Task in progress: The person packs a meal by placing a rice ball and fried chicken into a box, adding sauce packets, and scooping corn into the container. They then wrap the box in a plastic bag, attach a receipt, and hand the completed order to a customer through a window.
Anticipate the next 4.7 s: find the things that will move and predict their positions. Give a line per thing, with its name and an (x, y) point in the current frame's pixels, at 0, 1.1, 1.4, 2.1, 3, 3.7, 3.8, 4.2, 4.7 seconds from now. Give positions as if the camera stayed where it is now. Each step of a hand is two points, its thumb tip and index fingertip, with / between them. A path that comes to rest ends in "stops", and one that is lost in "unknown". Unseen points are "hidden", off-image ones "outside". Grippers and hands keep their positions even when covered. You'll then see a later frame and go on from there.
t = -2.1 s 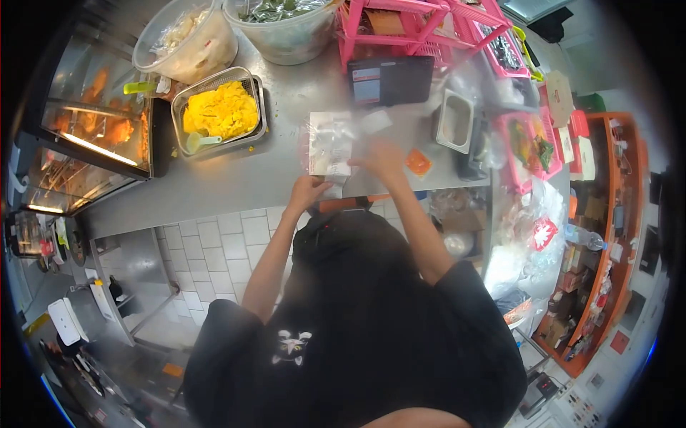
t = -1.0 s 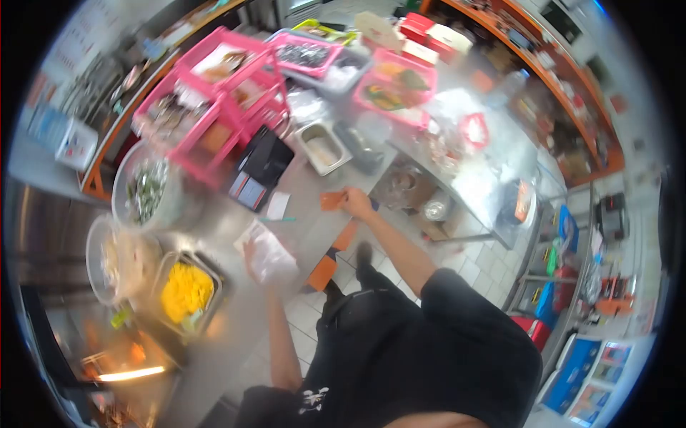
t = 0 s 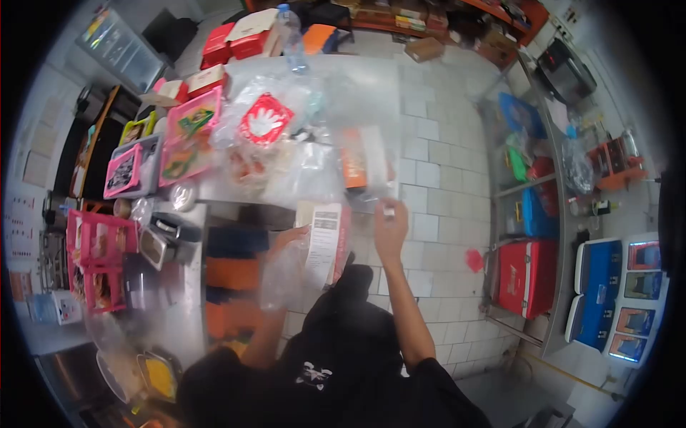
white and red meal box in clear plastic bag: (320, 243) (495, 122) (498, 102) (457, 41) outside outside outside outside outside
orange and navy meal box in plastic bag with receipt: (362, 158) hidden hidden (409, 9) outside outside outside outside outside
left hand: (302, 253)/(303, 243) (379, 91)/(363, 92) (398, 48)/(385, 51) (400, 7)/(397, 12) outside outside outside outside outside
right hand: (379, 207)/(382, 202) (490, 131)/(485, 117) (495, 108)/(489, 100) (459, 45)/(461, 40) outside outside outside outside outside

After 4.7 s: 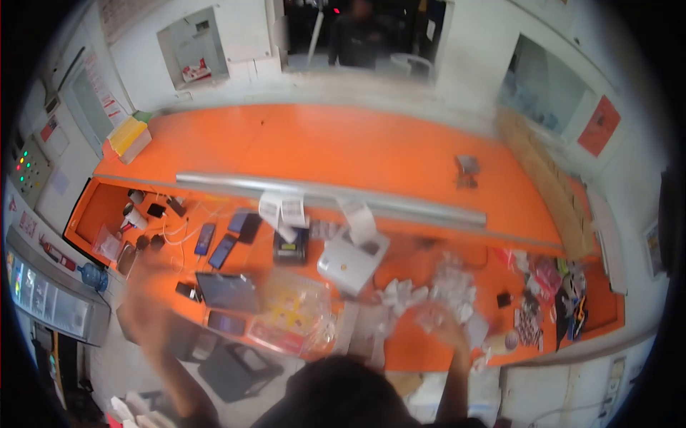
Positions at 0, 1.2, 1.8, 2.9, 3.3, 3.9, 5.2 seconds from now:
orange and navy meal box in plastic bag with receipt: (334, 328) (334, 328) (339, 325) (329, 346) (327, 354) (334, 333) (333, 331)
left hand: (152, 299)/(139, 285) outside/(81, 406) (328, 324)/(319, 314) (319, 368)/(313, 354) (321, 379)/(320, 367) (326, 329)/(317, 321) (261, 218)/(256, 209)
right hand: (421, 323)/(421, 313) (401, 300)/(410, 278) (352, 356)/(354, 343) (352, 356)/(353, 345) (352, 361)/(354, 349) (351, 361)/(358, 337) (360, 226)/(363, 210)

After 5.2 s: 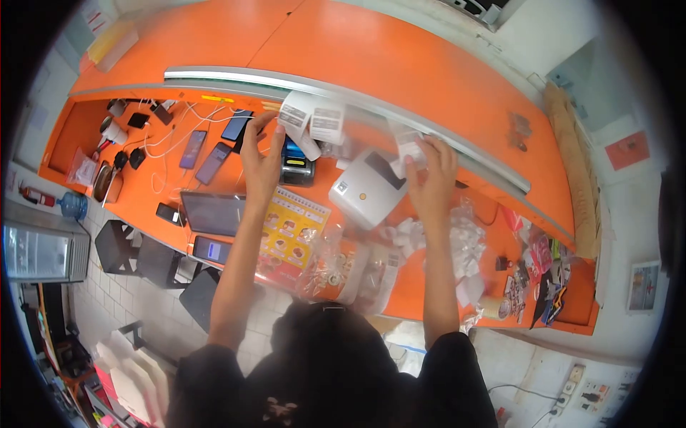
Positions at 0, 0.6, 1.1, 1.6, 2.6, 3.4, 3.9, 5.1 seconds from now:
orange and navy meal box in plastic bag with receipt: (343, 273) (343, 273) (343, 273) (342, 272) (335, 274) (328, 276) (336, 270) (352, 248)
left hand: (282, 128)/(275, 115) (286, 134)/(274, 120) (320, 266)/(310, 253) (339, 268)/(321, 255) (326, 270)/(313, 256) (315, 266)/(318, 262) (328, 261)/(317, 252) (328, 265)/(346, 247)
right hand: (411, 159)/(421, 141) (409, 160)/(421, 140) (418, 245)/(419, 237) (395, 253)/(393, 247) (411, 194)/(421, 187) (404, 160)/(420, 165) (411, 185)/(415, 184) (364, 325)/(413, 253)

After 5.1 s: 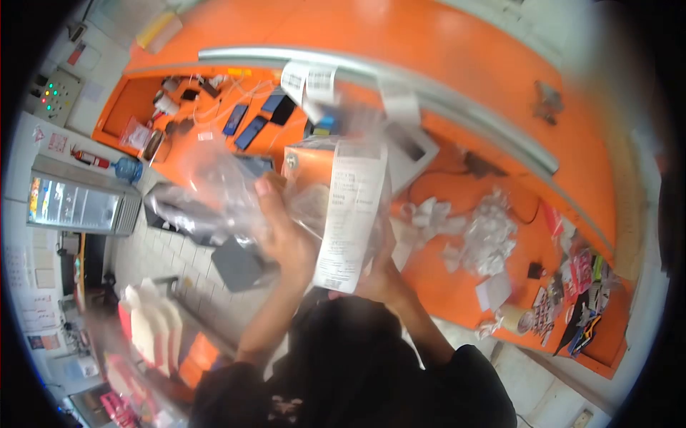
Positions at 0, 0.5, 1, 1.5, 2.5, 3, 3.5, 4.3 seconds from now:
orange and navy meal box in plastic bag with receipt: (334, 203) (381, 1) (381, 12) (362, 29) hidden hidden hidden hidden
left hand: (257, 186)/(292, 182) outside outside (356, 256)/(351, 240) (336, 419)/(339, 415) outside outside unknown
right hand: (331, 285)/(387, 211) (371, 45)/(403, 3) (392, 42)/(420, 14) (394, 275)/(402, 269) (286, 371)/(284, 370) (297, 417)/(298, 413) outside outside

